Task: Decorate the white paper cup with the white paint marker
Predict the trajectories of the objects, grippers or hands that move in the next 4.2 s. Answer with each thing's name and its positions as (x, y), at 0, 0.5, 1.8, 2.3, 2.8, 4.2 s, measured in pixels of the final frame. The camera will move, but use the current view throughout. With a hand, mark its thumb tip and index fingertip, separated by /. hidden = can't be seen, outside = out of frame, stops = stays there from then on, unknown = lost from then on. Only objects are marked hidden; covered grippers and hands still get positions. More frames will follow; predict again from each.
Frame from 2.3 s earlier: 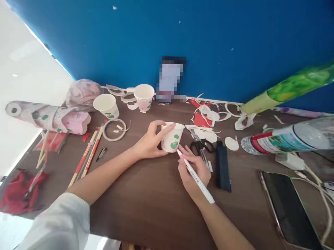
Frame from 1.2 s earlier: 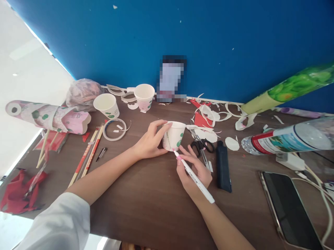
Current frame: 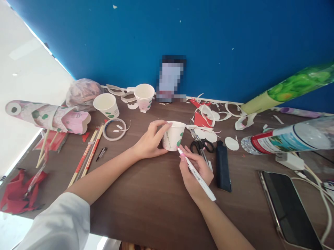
white marker with pink collar: (197, 174) (199, 175) (191, 174) (193, 173) (194, 174) (189, 173)

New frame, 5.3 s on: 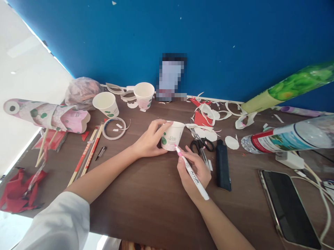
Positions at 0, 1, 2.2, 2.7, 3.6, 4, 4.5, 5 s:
white marker with pink collar: (192, 173) (192, 173) (195, 172) (199, 171) (199, 171) (200, 172) (205, 173) (193, 175)
right hand: (180, 157)/(179, 153) (180, 159)/(179, 153) (182, 157)/(182, 152) (184, 156)/(184, 151) (185, 155)/(185, 151) (185, 156)/(185, 153) (197, 157)/(188, 154) (180, 160)/(179, 156)

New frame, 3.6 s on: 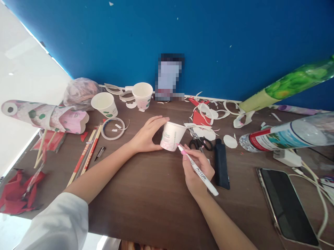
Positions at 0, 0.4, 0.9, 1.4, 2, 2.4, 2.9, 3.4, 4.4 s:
white marker with pink collar: (198, 170) (198, 171) (203, 172) (192, 174) (190, 173) (190, 172) (191, 170) (193, 171) (192, 173)
right hand: (184, 154)/(183, 151) (184, 155)/(183, 152) (196, 156)/(187, 153) (178, 159)/(178, 155) (177, 159)/(177, 156) (177, 159)/(177, 156) (178, 157)/(177, 152) (180, 156)/(180, 152) (179, 158)/(177, 156)

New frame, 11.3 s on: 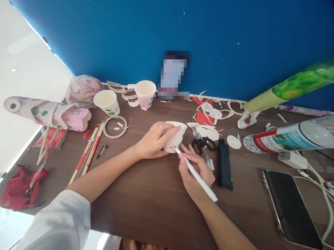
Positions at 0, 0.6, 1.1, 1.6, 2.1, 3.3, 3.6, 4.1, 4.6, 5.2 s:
white marker with pink collar: (196, 174) (202, 171) (201, 164) (203, 164) (204, 169) (206, 173) (206, 174) (201, 178) (198, 176) (199, 175)
left hand: (174, 147)/(182, 127) (172, 147)/(178, 124) (176, 153)/(170, 117) (177, 159)/(168, 112) (176, 147)/(176, 132) (176, 151)/(176, 132) (177, 150)/(175, 132) (178, 155)/(174, 130) (180, 154)/(174, 133) (179, 155)/(173, 132)
right hand: (182, 157)/(181, 156) (195, 158)/(191, 149) (179, 156)/(194, 142) (183, 155)/(193, 143) (195, 159)/(194, 147) (189, 154)/(189, 153) (190, 158)/(190, 155) (182, 160)/(184, 155) stops

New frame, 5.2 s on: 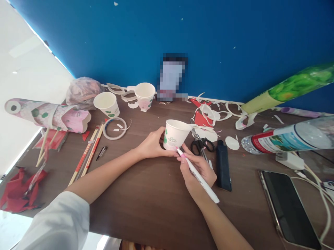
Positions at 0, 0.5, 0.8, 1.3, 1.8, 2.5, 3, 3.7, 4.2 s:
white marker with pink collar: (198, 176) (199, 176) (199, 177) (206, 176) (204, 176) (197, 181) (196, 179) stops
right hand: (180, 159)/(182, 155) (181, 159)/(182, 157) (181, 159)/(182, 158) (190, 156)/(190, 155) (188, 156)/(189, 154) (181, 162)/(181, 160) (179, 161)/(179, 157) (181, 159)/(182, 156) (182, 159)/(182, 157)

